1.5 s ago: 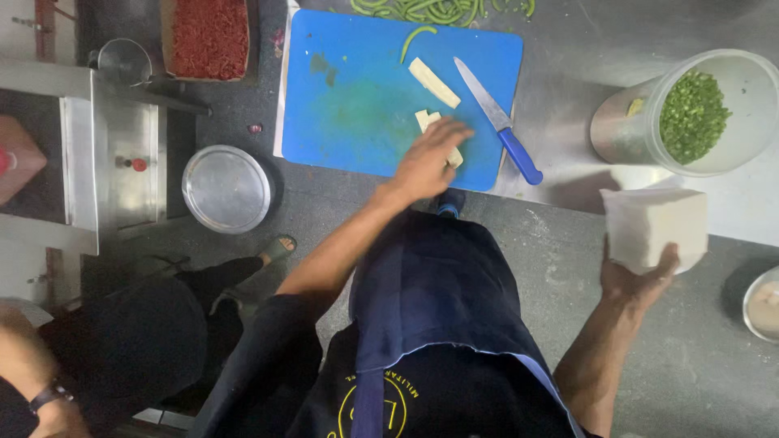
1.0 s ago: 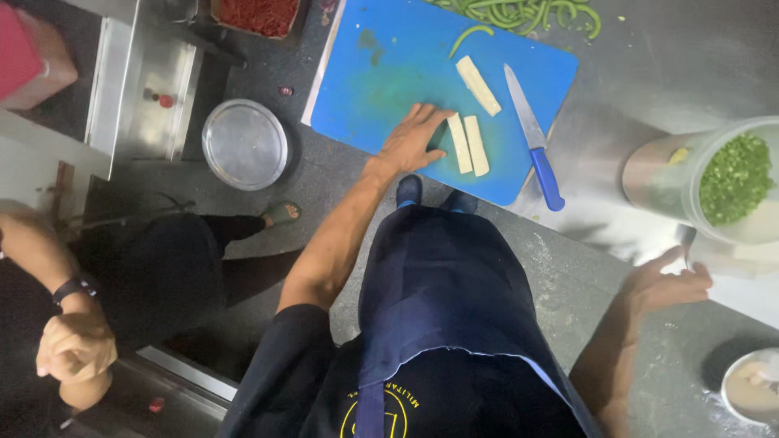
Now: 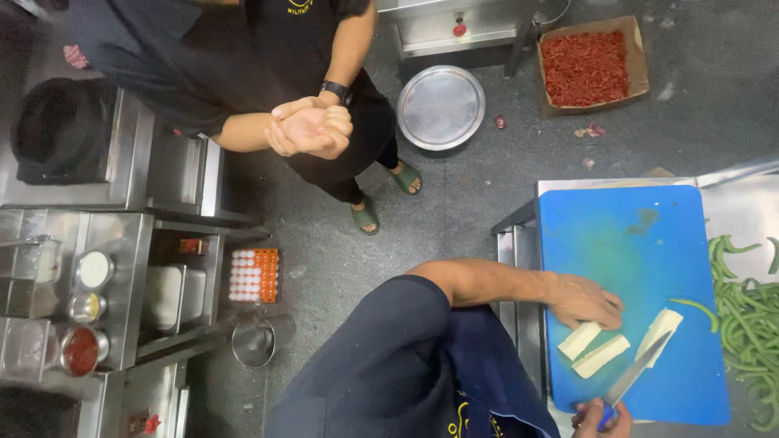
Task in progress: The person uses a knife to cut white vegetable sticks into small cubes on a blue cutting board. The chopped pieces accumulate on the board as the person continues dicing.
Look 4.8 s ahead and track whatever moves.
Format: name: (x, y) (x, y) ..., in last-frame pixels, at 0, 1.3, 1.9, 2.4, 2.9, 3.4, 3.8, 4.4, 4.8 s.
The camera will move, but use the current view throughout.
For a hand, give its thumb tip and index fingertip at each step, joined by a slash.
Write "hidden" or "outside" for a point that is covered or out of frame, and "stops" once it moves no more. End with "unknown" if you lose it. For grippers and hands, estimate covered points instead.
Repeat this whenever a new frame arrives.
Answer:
blue-handled knife: (628, 380) (589, 396) (578, 389) (575, 354) (569, 352) (554, 343) (561, 350) (554, 343) (550, 337)
white vegetable stick: (579, 339) (573, 321) (570, 344) (559, 316) (565, 321) (564, 321) (564, 317) (556, 312) (554, 312)
left hand: (577, 331)/(603, 327) (563, 313)/(584, 318) (560, 331)/(581, 341) (548, 308)/(561, 311) (556, 317)/(567, 320) (552, 315)/(562, 320) (551, 313)/(564, 316) (547, 319)/(562, 306) (548, 321)/(561, 306)
right hand: (599, 394)/(614, 392) (567, 400)/(578, 397) (558, 399)/(577, 402) (549, 370)/(557, 370) (539, 373)/(549, 372) (523, 364)/(527, 371) (529, 367)/(534, 373) (523, 359)/(528, 364) (519, 357)/(522, 362)

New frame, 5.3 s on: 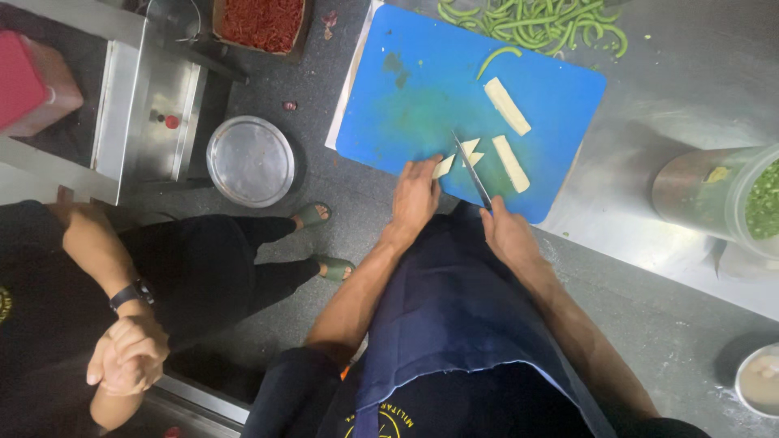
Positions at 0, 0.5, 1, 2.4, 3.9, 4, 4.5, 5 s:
blue-handled knife: (476, 178) (467, 185) (465, 180) (455, 180) (512, 196) (493, 210) (462, 216) (446, 215)
white vegetable stick: (511, 163) (511, 163) (511, 163) (511, 163) (511, 163) (505, 173) (512, 177) (482, 144)
left hand: (435, 177)/(440, 151) (433, 170)/(439, 158) (431, 169)/(439, 155) (441, 179)/(436, 161) (477, 154)/(494, 137) (485, 166)/(509, 153) (492, 176)/(503, 167) (464, 142)/(475, 136)
right hand: (484, 209)/(494, 205) (481, 214)/(491, 210) (479, 211)/(488, 205) (466, 210)/(474, 206) (512, 227)/(522, 226) (499, 238)/(509, 235) (462, 229)/(470, 220) (450, 231)/(457, 221)

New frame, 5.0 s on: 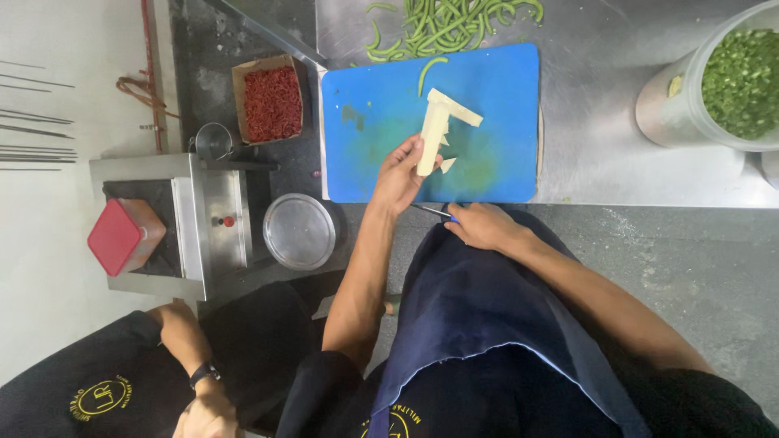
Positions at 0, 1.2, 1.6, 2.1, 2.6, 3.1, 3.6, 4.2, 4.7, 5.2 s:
blue-handled knife: (439, 213) (430, 173) (431, 180) (438, 182) (421, 179) (422, 179) (426, 185) (431, 183) (424, 193) (419, 183)
white vegetable stick: (432, 139) (397, 167) (398, 166) (396, 166) (391, 170) (393, 167) (396, 169) (388, 178) (393, 181) (391, 174)
left hand: (419, 143)/(431, 134) (396, 176)/(396, 160) (399, 177)/(400, 167) (395, 179)/(395, 163) (402, 178)/(390, 165) (403, 188)/(392, 169) (398, 184)/(397, 173) (391, 186)/(387, 172) (403, 188)/(392, 177) (403, 188)/(394, 177)
right hand: (446, 226)/(454, 214) (445, 196)/(456, 188) (447, 202)/(458, 194) (451, 199)/(461, 191) (437, 202)/(450, 197) (438, 202)/(450, 196) (446, 207)/(458, 200) (449, 202)/(461, 195) (441, 213)/(451, 203) (442, 205)/(452, 200)

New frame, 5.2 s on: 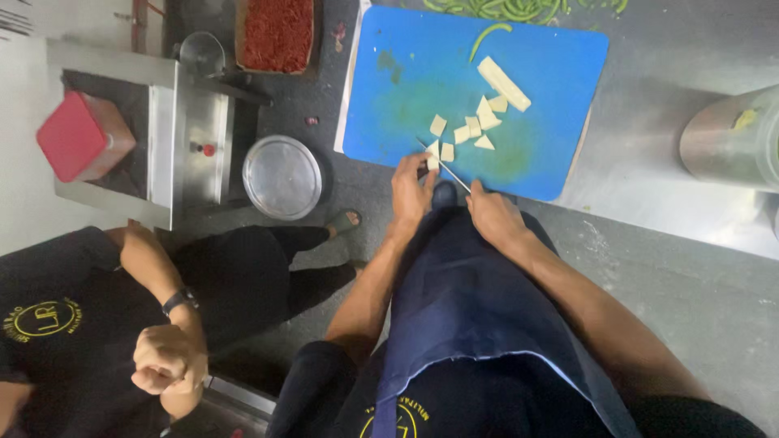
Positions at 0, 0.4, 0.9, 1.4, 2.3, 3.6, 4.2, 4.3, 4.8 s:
blue-handled knife: (452, 174) (469, 169) (496, 185) (498, 184) (465, 184) (470, 169) (455, 165) (453, 163) (445, 176)
white vegetable stick: (504, 84) (504, 84) (504, 84) (504, 84) (504, 84) (430, 145) stops
left hand: (437, 176)/(432, 162) (435, 170)/(426, 159) (432, 151)/(429, 142) (451, 146)/(442, 128) (471, 124)/(489, 94) (433, 163)/(417, 152) (425, 153)/(410, 134) stops
right hand: (470, 203)/(481, 200) (478, 197)/(490, 187) (498, 192)/(499, 208) (502, 192)/(501, 209) (467, 199)/(481, 191) (473, 193)/(485, 187) (462, 193)/(472, 184) (460, 193)/(470, 185) (448, 193)/(459, 187)

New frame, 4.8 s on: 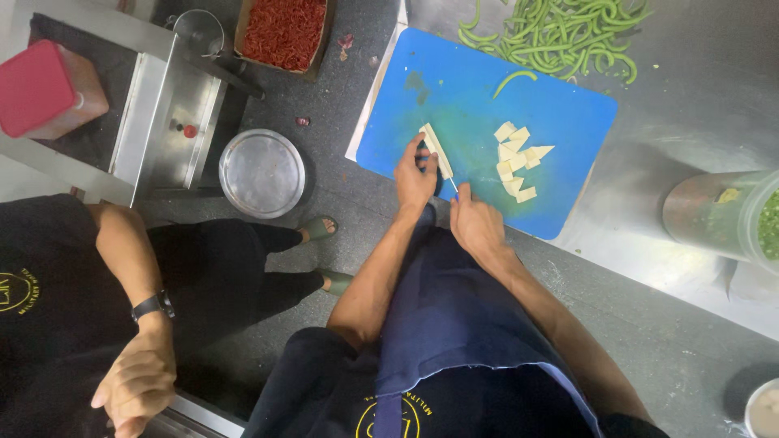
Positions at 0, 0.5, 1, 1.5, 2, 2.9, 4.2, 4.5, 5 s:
blue-handled knife: (452, 181) (452, 176) (455, 179) (459, 181) (471, 183) (465, 182) (464, 181) (465, 183) (470, 177)
left hand: (433, 156)/(424, 135) (436, 154)/(426, 132) (437, 154)/(429, 133) (437, 125)/(407, 80) unknown
right hand: (453, 198)/(463, 193) (451, 195)/(463, 195) (454, 197)/(464, 197) (457, 198)/(470, 191) (469, 202)/(485, 196) (463, 202)/(477, 195) (464, 198)/(477, 195) stops

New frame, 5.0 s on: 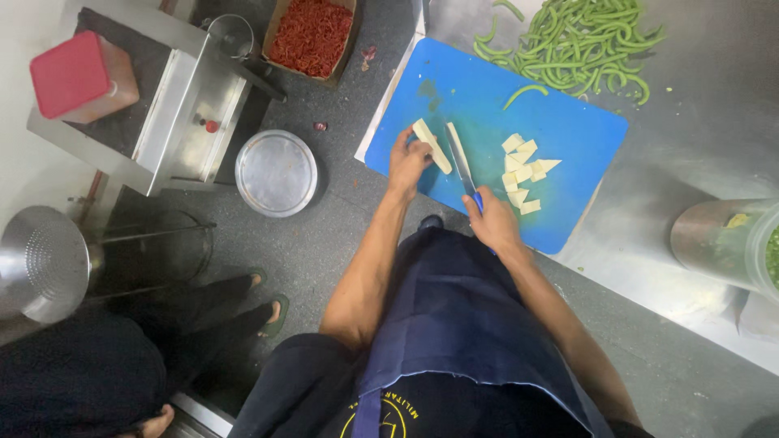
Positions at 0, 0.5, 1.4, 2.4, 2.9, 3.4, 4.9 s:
blue-handled knife: (466, 179) (464, 187) (475, 194) (496, 182) (483, 176) (469, 182) (472, 179)
white vegetable stick: (432, 146) (423, 150) (412, 143) stops
white vegetable slice: (458, 147) (447, 154) (456, 160) (453, 148) (456, 162) (457, 167) (459, 168)
left hand: (431, 143)/(421, 124) (425, 148)/(410, 126) (462, 162)/(466, 146) (462, 144)/(462, 133) (451, 173)/(449, 141) (447, 178)/(451, 154) (452, 184)/(453, 167)
right hand: (463, 196)/(476, 197) (468, 193)/(459, 203) (484, 202)/(471, 214) (487, 198)/(489, 204) (484, 208)/(492, 200) (474, 209)/(482, 202) (473, 211)/(486, 211)

